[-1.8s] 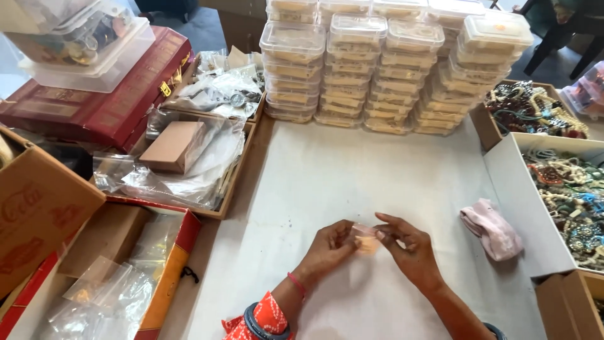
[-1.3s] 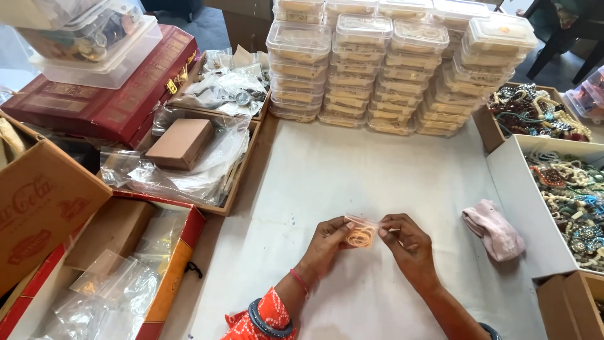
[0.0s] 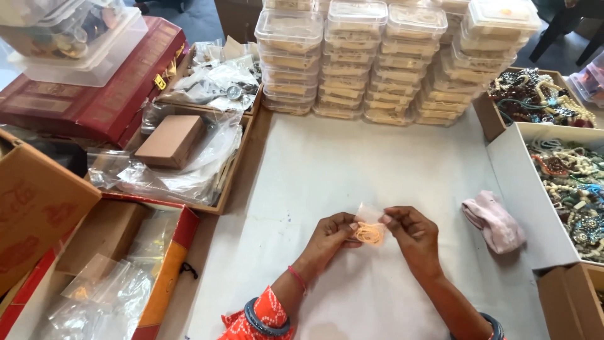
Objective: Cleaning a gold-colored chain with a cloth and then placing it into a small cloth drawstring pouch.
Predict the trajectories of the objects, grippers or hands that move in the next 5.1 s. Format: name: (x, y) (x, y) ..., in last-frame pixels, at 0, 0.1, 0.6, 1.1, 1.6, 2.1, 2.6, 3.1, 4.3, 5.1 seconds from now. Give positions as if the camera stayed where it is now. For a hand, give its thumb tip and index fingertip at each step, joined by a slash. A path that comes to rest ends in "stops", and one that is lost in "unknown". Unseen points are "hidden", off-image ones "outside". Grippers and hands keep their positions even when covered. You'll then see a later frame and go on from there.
small clear zip bag with gold chain: (369, 229) (364, 238) (355, 235) (406, 210) (409, 211) (414, 208) stops
left hand: (356, 223)/(364, 223) (357, 225)/(366, 224) (354, 218)/(364, 218) (351, 218)/(355, 205) (364, 235)/(368, 226) (362, 237)/(366, 229) (369, 247)/(371, 239) (272, 206)/(269, 192) outside outside
right hand: (387, 220)/(386, 212) (380, 226)/(379, 214) (367, 232)/(368, 228) (425, 209)/(428, 203) (429, 216)/(420, 205) (393, 220)/(397, 200) (377, 240)/(371, 223) (371, 242)/(369, 232) (377, 221)/(376, 212) (376, 228)/(373, 219)

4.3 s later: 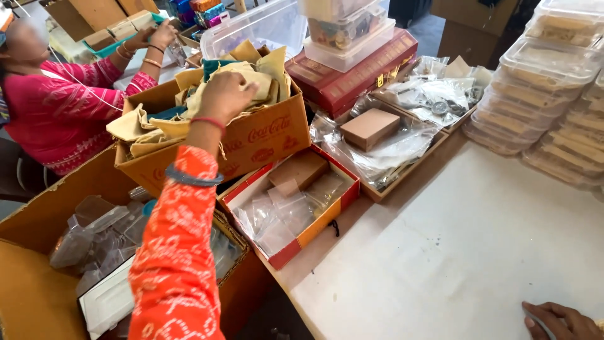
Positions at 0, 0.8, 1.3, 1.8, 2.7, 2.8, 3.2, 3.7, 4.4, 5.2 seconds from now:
beige cloth drawstring pouch: hidden (217, 30) (490, 234) (518, 285) (529, 314) (527, 320) (532, 318) (531, 315) (538, 307) (543, 314)
left hand: (257, 85)/(242, 88) (208, 23)/(221, 39) (470, 234)/(480, 222) (506, 278)/(501, 251) outside/(555, 286) outside/(552, 288) outside/(557, 284) outside/(553, 285) (545, 337)/(551, 277) outside/(553, 283)
right hand: (526, 313)/(530, 304) (523, 318)/(523, 306) (546, 321)/(540, 304) (543, 322)/(547, 307) (547, 324)/(538, 314) (543, 321)/(534, 313) (562, 328)/(567, 323) (537, 325)/(538, 311) outside outside

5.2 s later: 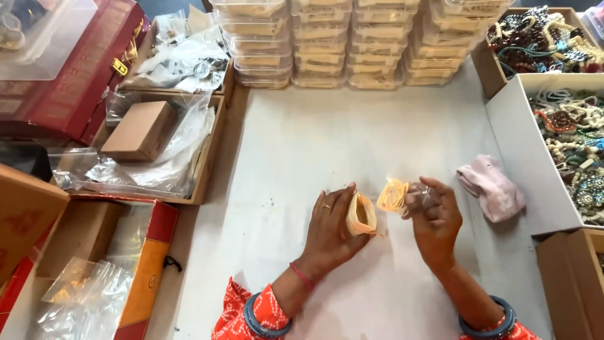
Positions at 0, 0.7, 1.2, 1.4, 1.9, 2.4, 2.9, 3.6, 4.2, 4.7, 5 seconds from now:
small clear zip bag with gold chain: (398, 196) (373, 225) (375, 218) (371, 221) (377, 212) (369, 215) (371, 216) (374, 213) (369, 211) (369, 210) hidden
beige cloth drawstring pouch: (359, 215) (360, 230) (360, 225) (360, 230) (341, 213) (336, 212) (334, 206) (338, 202) stops
left hand: (374, 237)/(352, 186) (371, 244)/(359, 191) (370, 238)/(358, 187) (372, 244)/(363, 191) (355, 236)/(353, 215) (350, 224)/(345, 223) (354, 227)/(348, 227) (359, 227)/(354, 227) (353, 221)/(349, 220) stops
right hand: (410, 198)/(423, 181) (376, 225)/(379, 203) (371, 218)/(375, 215) (367, 222)/(369, 220) (376, 213)/(384, 189) (371, 223)/(375, 195) (365, 227)/(374, 202) (367, 221)/(376, 201) (367, 222)/(379, 203) (369, 220)/(379, 200) (364, 225)/(362, 216)

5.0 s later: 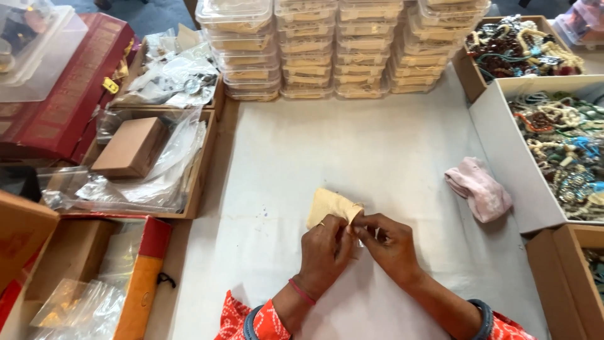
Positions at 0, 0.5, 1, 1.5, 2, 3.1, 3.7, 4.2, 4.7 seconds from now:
beige cloth drawstring pouch: (333, 210) (334, 213) (351, 215) (341, 223) (338, 217) (342, 217) (351, 207) (345, 207) (354, 199)
left hand: (349, 227)/(345, 227) (349, 227)/(345, 227) (335, 215)/(326, 201) (331, 209)/(345, 205) (345, 224)/(342, 200) (352, 233)/(343, 199) (355, 230)/(356, 222) (352, 222)/(356, 219) (354, 221)/(357, 215)
right hand: (358, 231)/(356, 223) (355, 229)/(353, 222) (368, 223)/(365, 215) (366, 224)/(365, 224) (361, 227)/(351, 218) (366, 224)/(358, 224) (368, 227)/(361, 223) (375, 214)/(361, 210) (373, 209)/(364, 218)

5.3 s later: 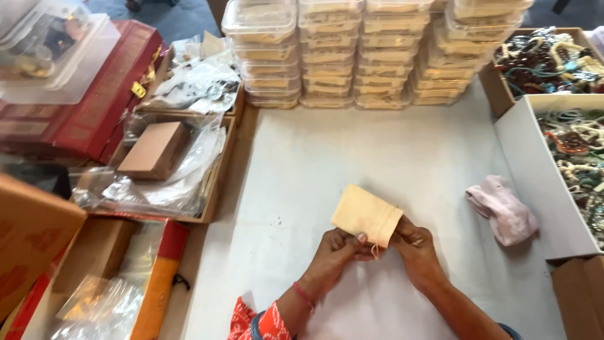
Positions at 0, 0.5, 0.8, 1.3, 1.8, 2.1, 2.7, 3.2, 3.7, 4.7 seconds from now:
beige cloth drawstring pouch: (366, 215) (375, 219) (363, 222) (373, 227) (368, 233) (376, 229) (363, 237) (367, 234) (376, 228) (371, 234)
left hand: (363, 235)/(373, 237) (372, 236)/(381, 247) (367, 238)/(375, 239) (373, 246)/(381, 245) (375, 251)/(378, 246) (369, 240)/(371, 225) (354, 227)/(359, 222) (364, 239)/(362, 220) (364, 232)/(371, 222) (364, 235)/(369, 227)
right hand: (387, 234)/(379, 229) (395, 231)/(387, 227) (381, 238)/(372, 230) (387, 237)/(381, 228) (378, 245)/(374, 242) (388, 238)/(385, 239) (381, 241)/(375, 232) (382, 242)/(376, 241) (400, 232)/(394, 224) (393, 233)/(382, 231)

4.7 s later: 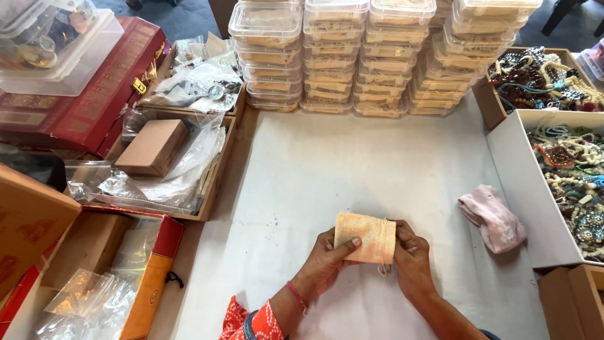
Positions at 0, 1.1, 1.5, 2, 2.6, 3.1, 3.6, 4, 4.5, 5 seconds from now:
beige cloth drawstring pouch: (365, 238) (370, 229) (366, 226) (367, 222) (350, 236) (360, 245) (370, 248) (356, 245) (351, 238) (364, 249)
left hand: (360, 238)/(364, 231) (364, 239)/(366, 227) (361, 239)/(364, 227) (359, 237)/(365, 226) (342, 224)/(352, 212) (355, 234)/(362, 229) (353, 237)/(359, 223) (336, 221)/(339, 221) (314, 210)/(322, 214) (331, 219)/(339, 225)
right hand: (387, 238)/(376, 235) (392, 234)/(385, 228) (393, 231)/(384, 232) (383, 232)/(374, 233) (367, 247)/(364, 251) (377, 238)/(372, 239) (387, 240)/(385, 222) (381, 238)/(378, 227) (393, 231)/(389, 225) (380, 237)/(378, 223)

